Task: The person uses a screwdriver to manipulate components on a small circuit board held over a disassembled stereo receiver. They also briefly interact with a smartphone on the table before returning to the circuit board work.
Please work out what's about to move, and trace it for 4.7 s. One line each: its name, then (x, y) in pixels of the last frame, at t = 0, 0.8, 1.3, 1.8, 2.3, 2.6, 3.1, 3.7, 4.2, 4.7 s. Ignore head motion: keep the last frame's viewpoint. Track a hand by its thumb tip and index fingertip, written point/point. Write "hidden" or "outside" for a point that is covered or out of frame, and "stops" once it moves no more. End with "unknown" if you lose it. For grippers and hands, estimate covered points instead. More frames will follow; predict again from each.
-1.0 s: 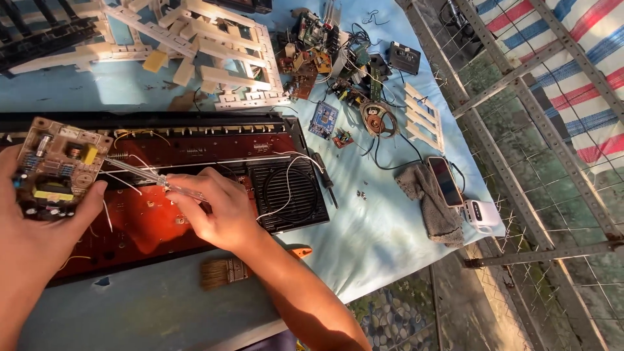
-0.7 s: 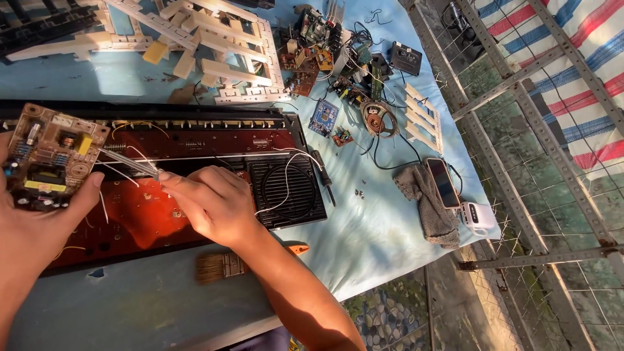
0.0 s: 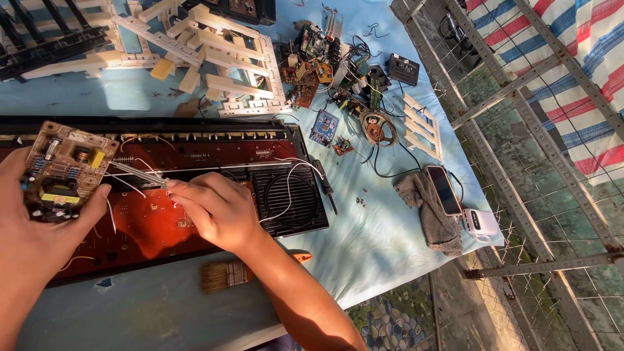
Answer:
small brown circuit board with yellow components: (66, 171) (56, 167) (90, 180) (83, 177) (94, 178) (91, 178) (107, 194) (118, 186) (79, 176) (153, 202)
clear-handled screwdriver: (156, 180) (162, 195) (159, 198) (160, 201) (152, 203) (155, 207) (163, 210) (173, 205) (187, 188) (211, 206)
left hand: (102, 199)/(47, 146) (91, 190)/(16, 140) (118, 204)/(61, 149) (112, 201)/(46, 148) (109, 197)/(56, 152) (111, 198)/(48, 149) (123, 224)/(86, 159) (132, 221)/(95, 158) (109, 199)/(39, 149) (156, 229)/(116, 185)
right hand: (184, 194)/(174, 188) (180, 209)/(183, 192) (176, 200)/(169, 194) (177, 204)/(175, 200) (172, 207)/(168, 206) (177, 208)/(171, 207) (179, 215)/(176, 206) (184, 201)/(188, 208) (203, 198)/(202, 183) (177, 213)/(182, 211)

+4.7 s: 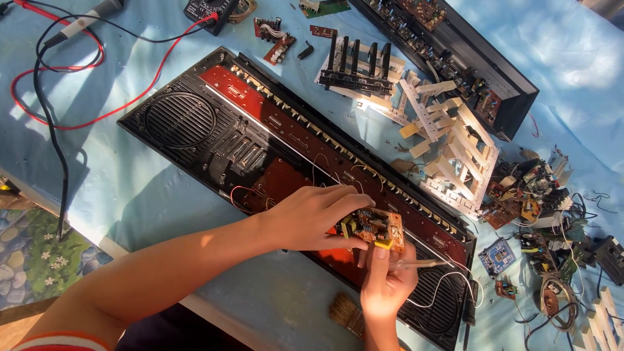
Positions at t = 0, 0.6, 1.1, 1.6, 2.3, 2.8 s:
clear-handled screwdriver: (408, 264) (411, 275) (393, 288) (374, 295) stops
left hand: (365, 249)/(368, 202) (359, 245)/(366, 222) (370, 245)/(361, 207) (371, 233)/(362, 210) stops
right hand: (380, 248)/(379, 247) (400, 248)/(401, 242) (397, 249)/(398, 255) (385, 251)/(387, 246) stops

